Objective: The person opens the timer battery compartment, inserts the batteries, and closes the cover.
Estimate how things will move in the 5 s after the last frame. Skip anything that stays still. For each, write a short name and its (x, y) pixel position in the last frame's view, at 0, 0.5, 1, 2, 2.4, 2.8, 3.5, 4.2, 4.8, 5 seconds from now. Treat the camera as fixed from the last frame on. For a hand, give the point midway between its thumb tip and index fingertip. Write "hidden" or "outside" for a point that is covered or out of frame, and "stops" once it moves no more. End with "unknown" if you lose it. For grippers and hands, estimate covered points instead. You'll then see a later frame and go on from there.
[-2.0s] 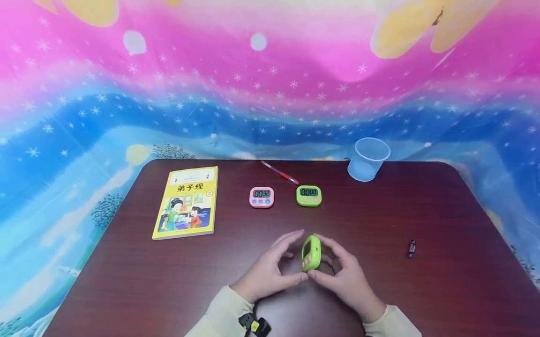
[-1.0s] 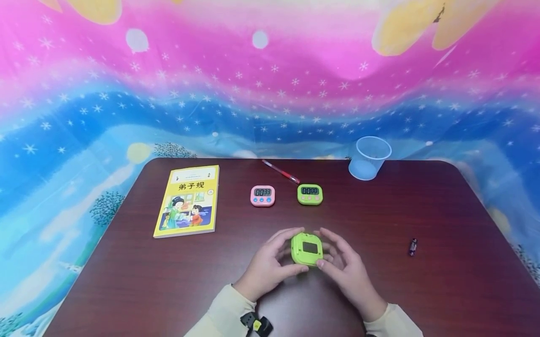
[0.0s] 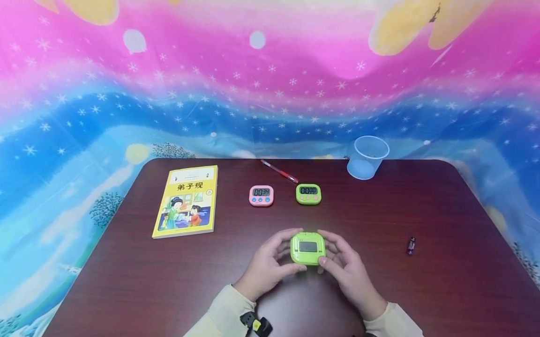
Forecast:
green digital timer: (307, 249) (312, 252) (319, 262) (310, 250) (314, 252) (315, 266) (310, 254) (306, 263) stops
left hand: (307, 250) (312, 254) (316, 263) (310, 253) (308, 252) (314, 262) (310, 249) stops
right hand: (322, 246) (318, 245) (325, 250) (320, 249) (322, 249) (321, 260) (319, 247) (313, 252) stops

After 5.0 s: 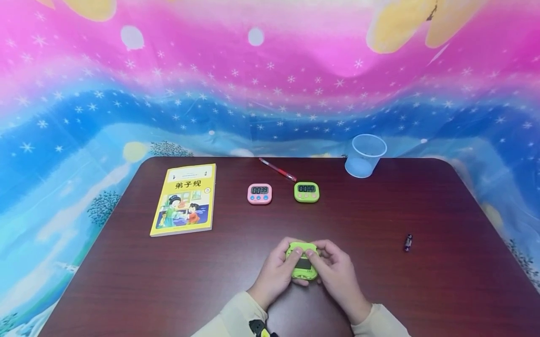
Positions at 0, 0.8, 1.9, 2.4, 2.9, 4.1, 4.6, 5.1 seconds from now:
green battery cover: (303, 246) (303, 246) (332, 233) (338, 231) stops
small black battery: (408, 242) (408, 242) (408, 242) (408, 242) (408, 242) hidden (402, 238) (370, 235)
right hand: (310, 250) (311, 253) (340, 238) (347, 233) (359, 230) (417, 233) (400, 226) (371, 231)

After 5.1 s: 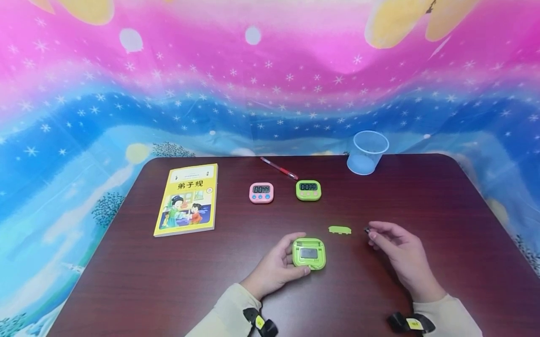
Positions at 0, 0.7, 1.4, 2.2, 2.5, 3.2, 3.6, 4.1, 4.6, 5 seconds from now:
green battery cover: (339, 229) (339, 229) (339, 229) (339, 229) (339, 229) (338, 228) (337, 228) (333, 226) (323, 228) (311, 240)
small black battery: (371, 233) (324, 242) (311, 244) stops
right hand: (373, 229) (323, 242) (325, 236) (321, 247) (324, 241) (346, 229) (349, 233) (343, 233) (334, 233) (324, 241)

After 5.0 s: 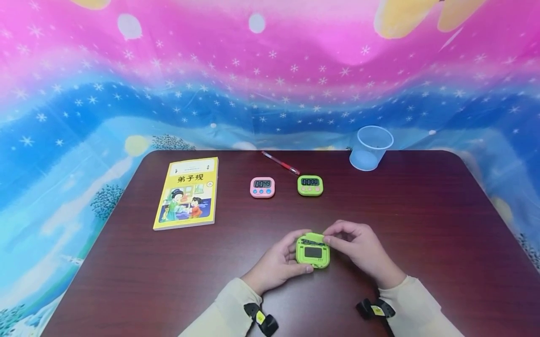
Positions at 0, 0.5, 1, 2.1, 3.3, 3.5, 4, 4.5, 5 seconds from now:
green digital timer: (313, 253) (312, 253) (308, 248) (309, 244) (307, 234) (307, 235) (309, 237) (309, 242) (308, 237)
left hand: (315, 251) (316, 251) (309, 238) (309, 230) (302, 231) stops
right hand: (326, 238) (320, 238) (315, 238) (316, 233) (315, 237) (314, 238) (313, 239) (310, 243) (314, 237)

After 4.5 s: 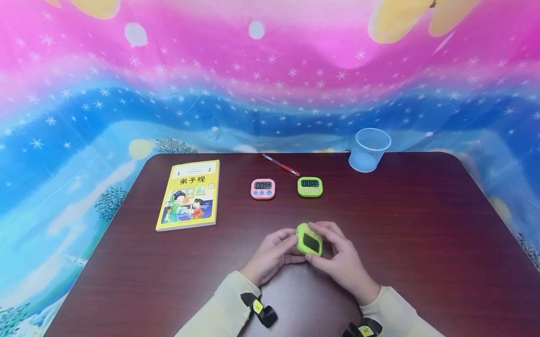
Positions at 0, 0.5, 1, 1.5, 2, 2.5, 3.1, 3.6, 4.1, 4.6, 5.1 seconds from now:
green digital timer: (309, 241) (308, 236) (305, 233) (307, 235) (302, 234) (308, 245) (309, 242) (305, 234) stops
right hand: (310, 242) (313, 236) (317, 234) stops

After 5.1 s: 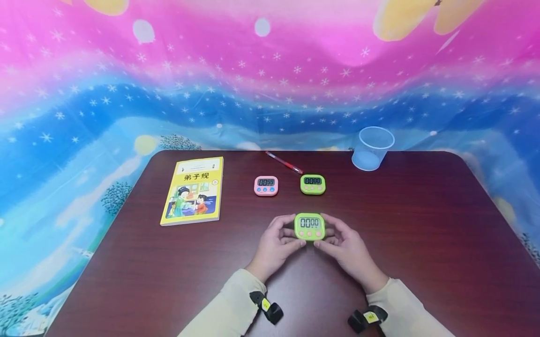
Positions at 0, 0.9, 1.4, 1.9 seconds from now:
green digital timer: (310, 227) (334, 221) (356, 209) (365, 195)
left hand: (305, 229) (329, 226) (351, 213) (359, 200)
right hand: (320, 229) (344, 224) (368, 212) (378, 199)

